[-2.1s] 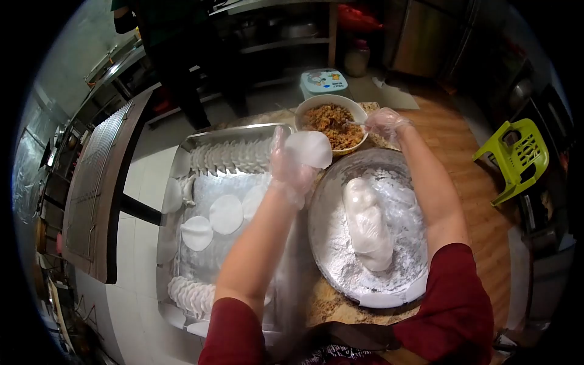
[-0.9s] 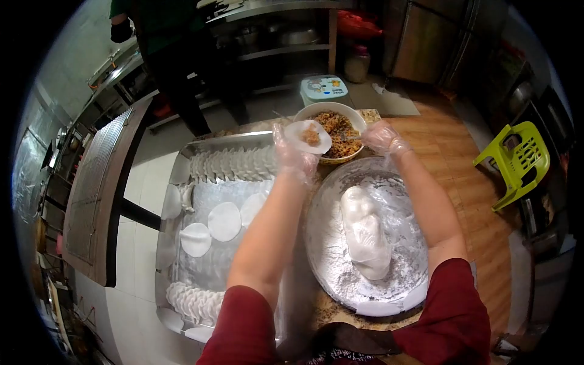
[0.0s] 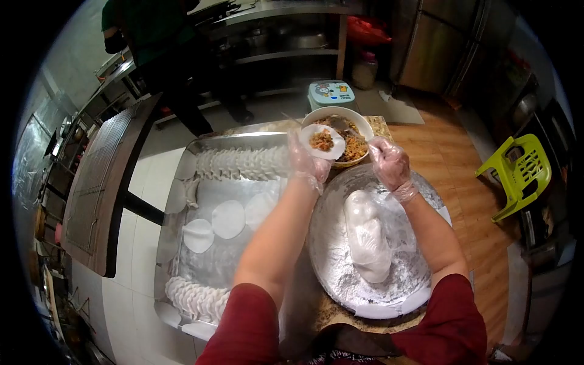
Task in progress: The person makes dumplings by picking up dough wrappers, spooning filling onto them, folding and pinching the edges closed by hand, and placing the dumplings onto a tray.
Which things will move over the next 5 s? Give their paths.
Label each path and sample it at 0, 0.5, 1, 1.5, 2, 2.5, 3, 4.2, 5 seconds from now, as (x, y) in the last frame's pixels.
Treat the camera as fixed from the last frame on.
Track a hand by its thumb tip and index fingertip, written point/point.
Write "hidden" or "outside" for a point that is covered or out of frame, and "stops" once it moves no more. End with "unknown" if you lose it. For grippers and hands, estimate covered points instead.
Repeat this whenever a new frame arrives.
metal spoon: (358, 138) (290, 136) stops
round white dough wrapper: (323, 142) (319, 193) (280, 294) (293, 322) (304, 345) (307, 343) (294, 348) (305, 359) (291, 339)
left hand: (292, 131)/(319, 123) (277, 178)/(317, 167) (242, 282)/(277, 255) (262, 299)/(298, 291) (298, 346)/(318, 327) (304, 354)/(304, 316) outside/(282, 321) (300, 360)/(281, 322) (290, 350)/(273, 314)
right hand: (370, 146)/(371, 145) (341, 184)/(337, 178) (290, 295)/(286, 290) (288, 331)/(284, 324) (322, 330)/(319, 322) (311, 342)/(307, 332) (305, 348)/(302, 341) (293, 351)/(291, 345) (312, 347)/(312, 344)

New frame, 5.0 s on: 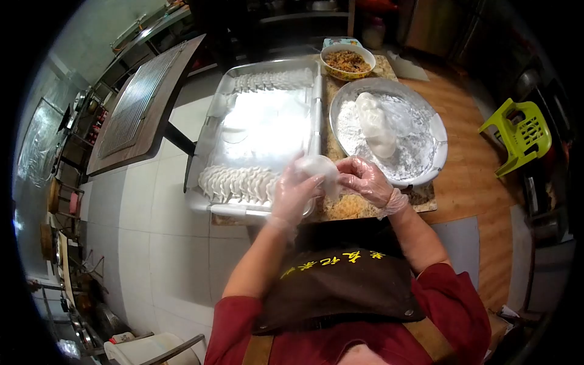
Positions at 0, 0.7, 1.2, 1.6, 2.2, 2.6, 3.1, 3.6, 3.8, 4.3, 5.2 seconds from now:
round white dough wrapper: (320, 171) (314, 165) (314, 164) (314, 163) (319, 168) (322, 169) (325, 174) (330, 181) (331, 179) (335, 188) (336, 203)
left hand: (321, 178)/(305, 154) (308, 169)/(301, 154) (314, 170)/(302, 152) (314, 168)/(305, 153) (319, 174)/(309, 157) (321, 177)/(311, 155) (327, 182)/(323, 163) (333, 188)/(336, 175) (331, 181)/(336, 170) (336, 188)/(342, 174) (332, 195)/(326, 166)
right hand: (339, 175)/(338, 179) (343, 179)/(335, 177) (332, 182)/(331, 175) (333, 178)/(330, 174) (341, 171)/(334, 167) (343, 172)/(335, 168) (340, 175)/(333, 170) (337, 176)/(336, 177) (344, 163)/(337, 168) (336, 178)/(335, 180) (342, 172)/(332, 182)

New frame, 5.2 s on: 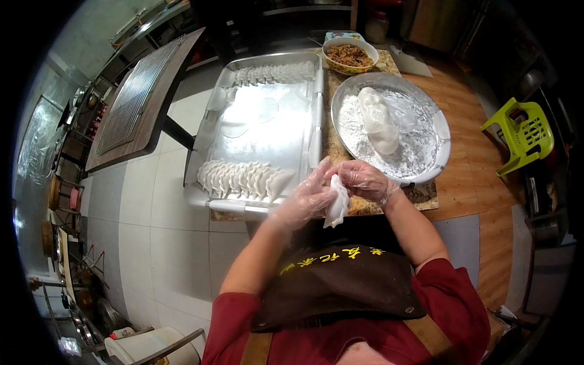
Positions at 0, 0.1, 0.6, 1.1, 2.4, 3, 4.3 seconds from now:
round white dough wrapper: (337, 201) (336, 204) (332, 189) (325, 172) (279, 184) stops
round white dough wrapper: (195, 196) (195, 196) (195, 196) (195, 196) (195, 196) (190, 200) (286, 60)
left hand: (333, 192)/(327, 163) (334, 196)/(329, 166) (327, 190)/(316, 161) (255, 313)/(257, 312) (217, 268)/(222, 270) (179, 200)/(180, 200) (278, 61)/(271, 56)
right hand: (343, 169)/(333, 179) (340, 174)/(331, 181) (337, 171)/(327, 160) (324, 178)/(316, 161) (279, 182)/(269, 173) (306, 185)/(302, 173) (304, 53)/(306, 48)

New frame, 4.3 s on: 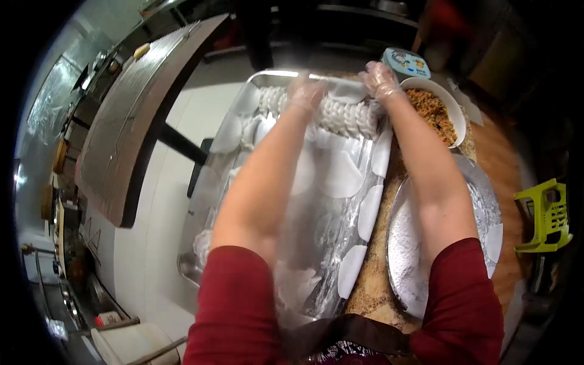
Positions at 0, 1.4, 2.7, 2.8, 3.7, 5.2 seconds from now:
round white dough wrapper: hidden hidden hidden hidden (503, 248) (378, 271)
round white dough wrapper: hidden (248, 279) (385, 104) (380, 106) stops
left hand: (327, 88)/(318, 76) (237, 288)/(231, 276) (373, 110)/(366, 94) (373, 92)/(362, 86) (396, 294)/(397, 278) (315, 223)/(389, 233)
right hand: (366, 83)/(369, 77) (271, 287)/(271, 239) (399, 98)/(401, 95) (406, 104)/(408, 100) (507, 246)/(502, 240) (393, 238)/(386, 219)

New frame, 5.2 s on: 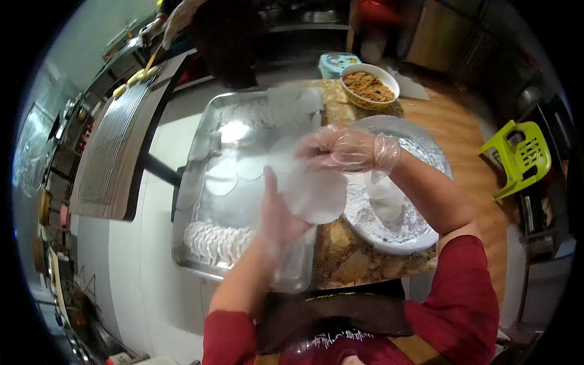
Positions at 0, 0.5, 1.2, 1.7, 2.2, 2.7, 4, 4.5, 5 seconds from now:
metal spoon: hidden hidden (389, 93) (391, 93) (390, 99) (394, 97) (382, 94) (400, 105) (400, 105)
round white dough wrapper: (315, 193) (305, 150) (338, 113) (345, 110) (352, 112) (356, 105) (354, 99) (342, 136) (301, 219)
left hand: (262, 168)/(316, 166) (267, 135)/(307, 130) (309, 93)/(337, 96) (317, 90)/(346, 95) (322, 93)/(350, 97) (329, 85)/(355, 89) (338, 86)/(352, 84) (336, 134)/(343, 126) (268, 207)/(304, 190)
right hand: (312, 160)/(305, 152) (364, 102)/(366, 103) (399, 97)/(398, 96) (406, 95)/(404, 94) (395, 101)/(396, 103) (397, 97)/(399, 99) (394, 102)/(393, 106) (356, 134)/(354, 131) (317, 218)/(314, 209)

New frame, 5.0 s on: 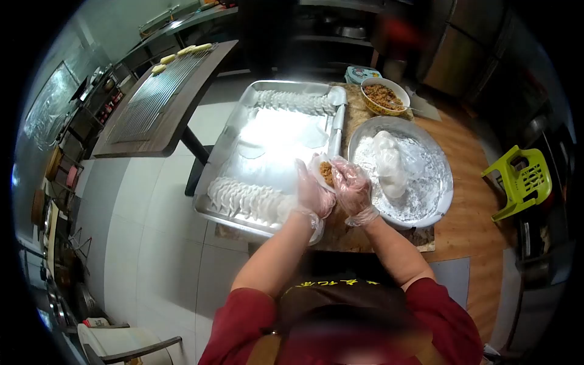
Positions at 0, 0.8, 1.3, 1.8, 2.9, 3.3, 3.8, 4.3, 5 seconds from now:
round white dough wrapper: (324, 172) (332, 221) (334, 231) (334, 230) (329, 206) (336, 209) (341, 231) (333, 209) (327, 198)
left hand: (299, 159)/(329, 152) (324, 197)/(348, 198) (342, 236)/(339, 207) (344, 241)/(340, 205) (339, 217)/(327, 186) (338, 225)/(326, 185) (341, 231)/(327, 186) (338, 218)/(323, 188) (327, 201)/(318, 181)
right hand: (338, 171)/(336, 164) (354, 200)/(345, 198) (349, 213)/(343, 216) (341, 225)/(337, 222) (336, 211)/(338, 201) (340, 204)/(340, 203) (336, 204)/(333, 206) (344, 207)/(343, 203) (344, 221)/(341, 222)

